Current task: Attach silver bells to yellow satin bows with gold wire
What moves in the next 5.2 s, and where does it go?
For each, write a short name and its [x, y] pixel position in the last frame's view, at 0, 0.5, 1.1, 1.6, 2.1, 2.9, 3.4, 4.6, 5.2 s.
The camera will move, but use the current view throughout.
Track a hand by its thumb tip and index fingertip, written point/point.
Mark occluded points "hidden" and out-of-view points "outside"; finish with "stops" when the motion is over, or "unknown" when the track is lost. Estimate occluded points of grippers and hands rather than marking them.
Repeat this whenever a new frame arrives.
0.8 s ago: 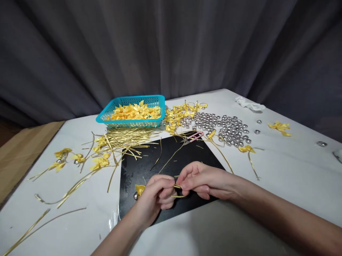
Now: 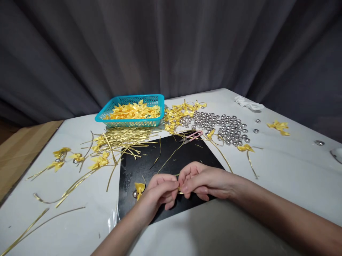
yellow satin bow with silver bell: [139, 189] [139, 189] [140, 193] [146, 180] [162, 185] [164, 186] [157, 181] [173, 192] [171, 187]
gold twist-tie wire: [180, 191] [179, 191] [177, 197] [169, 203] [163, 201] [162, 207] hidden hidden hidden
long thin gold cord: [174, 152] [174, 152] [174, 152] [166, 158] [169, 157] [168, 158] [168, 157] [175, 159] [176, 157]
left hand: [180, 182]/[173, 198] [179, 189]/[173, 200] [144, 190]/[144, 181] [144, 171]/[142, 175] [159, 176]/[157, 178] [162, 179]/[158, 178] [154, 172]/[147, 172] [167, 183]/[168, 179] [171, 184]/[175, 188]
right hand: [182, 192]/[180, 190] [180, 192]/[181, 191] [180, 199]/[189, 199] [173, 206]/[180, 209] [171, 204]/[173, 209] [170, 206]/[175, 210] [183, 174]/[185, 177] [169, 182]/[171, 190] [169, 180]/[174, 189]

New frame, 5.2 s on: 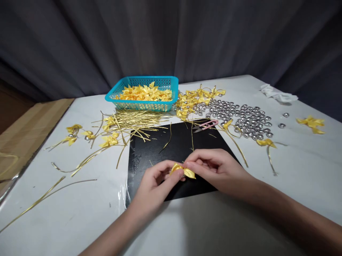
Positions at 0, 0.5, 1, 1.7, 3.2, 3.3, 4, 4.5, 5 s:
yellow satin bow with silver bell: [183, 171] [180, 175] [180, 173] [159, 156] hidden hidden [157, 155] stops
gold twist-tie wire: hidden hidden hidden hidden [174, 164] [176, 175] [179, 172] [181, 175] [182, 178]
long thin gold cord: [192, 141] [193, 143] [191, 142] [183, 162] [191, 150] stops
left hand: [184, 169]/[187, 173] [185, 168]/[181, 175] [177, 167]/[181, 169] [160, 150]/[158, 153] [148, 147]/[156, 144] [153, 148]/[159, 145] [163, 160]/[161, 163] [174, 179]/[175, 177] [181, 172]/[181, 173]
right hand: [183, 164]/[185, 173] [187, 167]/[187, 175] [186, 165]/[186, 173] [187, 168]/[185, 168] [202, 174]/[199, 179] [202, 177]/[199, 187] [192, 163]/[193, 167] [182, 171]/[184, 176] [183, 178]/[181, 176]

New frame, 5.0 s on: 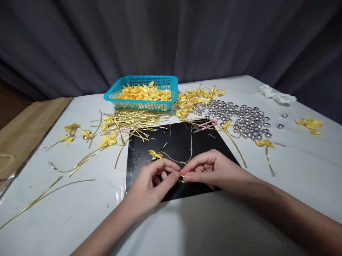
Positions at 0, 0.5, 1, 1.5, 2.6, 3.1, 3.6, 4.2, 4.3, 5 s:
yellow satin bow with silver bell: [156, 155] [156, 155] [156, 155] [156, 155] [170, 170] [176, 167] [175, 167] [179, 174] stops
gold twist-tie wire: [181, 178] [173, 187] [184, 184] [181, 180] [170, 189] [174, 182] [174, 181] [179, 183] [181, 184] [184, 186]
long thin gold cord: [190, 159] [190, 159] [190, 159] [190, 159] [191, 150] [191, 144] [191, 143] [192, 148] [192, 151] [192, 145]
left hand: [180, 172]/[180, 174] [185, 190]/[181, 199] [183, 184]/[182, 192] [173, 166]/[175, 166] [171, 169]/[164, 174] [179, 166]/[174, 160] [175, 162]/[173, 168] [183, 176]/[176, 177] [181, 175]/[174, 175] [189, 181]/[175, 177]
right hand: [182, 179]/[180, 177] [186, 197]/[193, 182] [186, 189]/[190, 178] [187, 188]/[193, 172] [175, 189]/[189, 190] [181, 177]/[179, 169] [183, 179]/[182, 171] [187, 176]/[198, 165] [189, 174]/[199, 167] [190, 177]/[195, 171]

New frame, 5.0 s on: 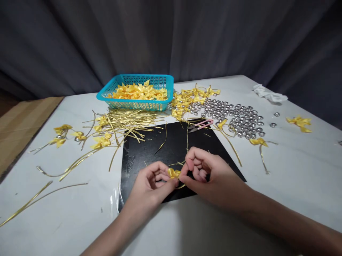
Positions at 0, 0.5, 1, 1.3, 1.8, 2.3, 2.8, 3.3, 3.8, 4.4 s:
yellow satin bow with silver bell: [174, 174] [175, 177] [176, 180] [177, 179] [176, 182] [176, 184] [175, 185] [175, 191] [177, 182] [174, 181]
gold twist-tie wire: [180, 187] [182, 188] [178, 190] [177, 188] [176, 190] [173, 194] [171, 198] hidden hidden hidden
long thin gold cord: [187, 145] [188, 144] [188, 144] [188, 144] [188, 147] [188, 153] [188, 153] [181, 148] stops
left hand: [184, 183]/[170, 179] [182, 187]/[178, 171] [185, 180]/[181, 175] [181, 174]/[177, 177] [182, 185]/[176, 180] [184, 190]/[177, 183] [182, 188]/[176, 185] [176, 192]/[170, 202] [176, 183]/[170, 194] [177, 181]/[168, 191]
right hand: [185, 178]/[191, 172] [187, 179]/[190, 169] [183, 184]/[191, 167] [185, 176]/[193, 169] [185, 179]/[189, 180] [184, 183]/[180, 185] [181, 184]/[182, 186] [181, 191]/[184, 191] [177, 182]/[181, 182] [182, 184]/[181, 186]

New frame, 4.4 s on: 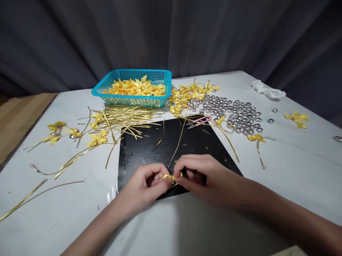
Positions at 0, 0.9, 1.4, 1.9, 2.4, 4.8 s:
yellow satin bow with silver bell: [171, 178] [170, 177] [175, 183] [171, 173] [144, 148] [123, 140]
long thin gold cord: [178, 144] [178, 144] [180, 140] [183, 142] [170, 137] [171, 143]
left hand: [174, 178]/[165, 188] [175, 178]/[167, 189] [174, 182]/[167, 193] [169, 172]/[164, 183] [142, 152]/[141, 161] [122, 140]/[120, 148]
right hand: [180, 180]/[178, 183] [180, 176]/[180, 182] [178, 170]/[168, 160] [175, 165]/[180, 171] [188, 130]/[193, 137] unknown

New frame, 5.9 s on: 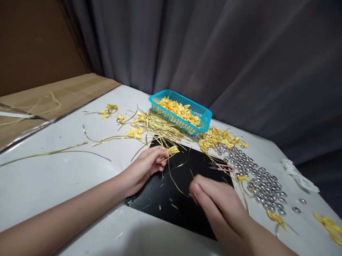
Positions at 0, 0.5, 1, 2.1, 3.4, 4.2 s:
yellow satin bow with silver bell: [172, 151] [175, 153] [175, 152] [175, 155] [174, 158] [173, 159]
long thin gold cord: [177, 187] [170, 181] [169, 183] [168, 183] [160, 185] [159, 186]
left hand: [169, 152]/[165, 158] [171, 153]/[166, 161] [170, 154]/[165, 161] [171, 156]/[162, 164] [171, 158]/[163, 167] [171, 160]/[165, 167]
right hand: [192, 184]/[203, 209] [182, 167]/[195, 183] [182, 167]/[195, 183] [182, 168]/[195, 184] [174, 167]/[174, 181] [172, 167]/[171, 169]

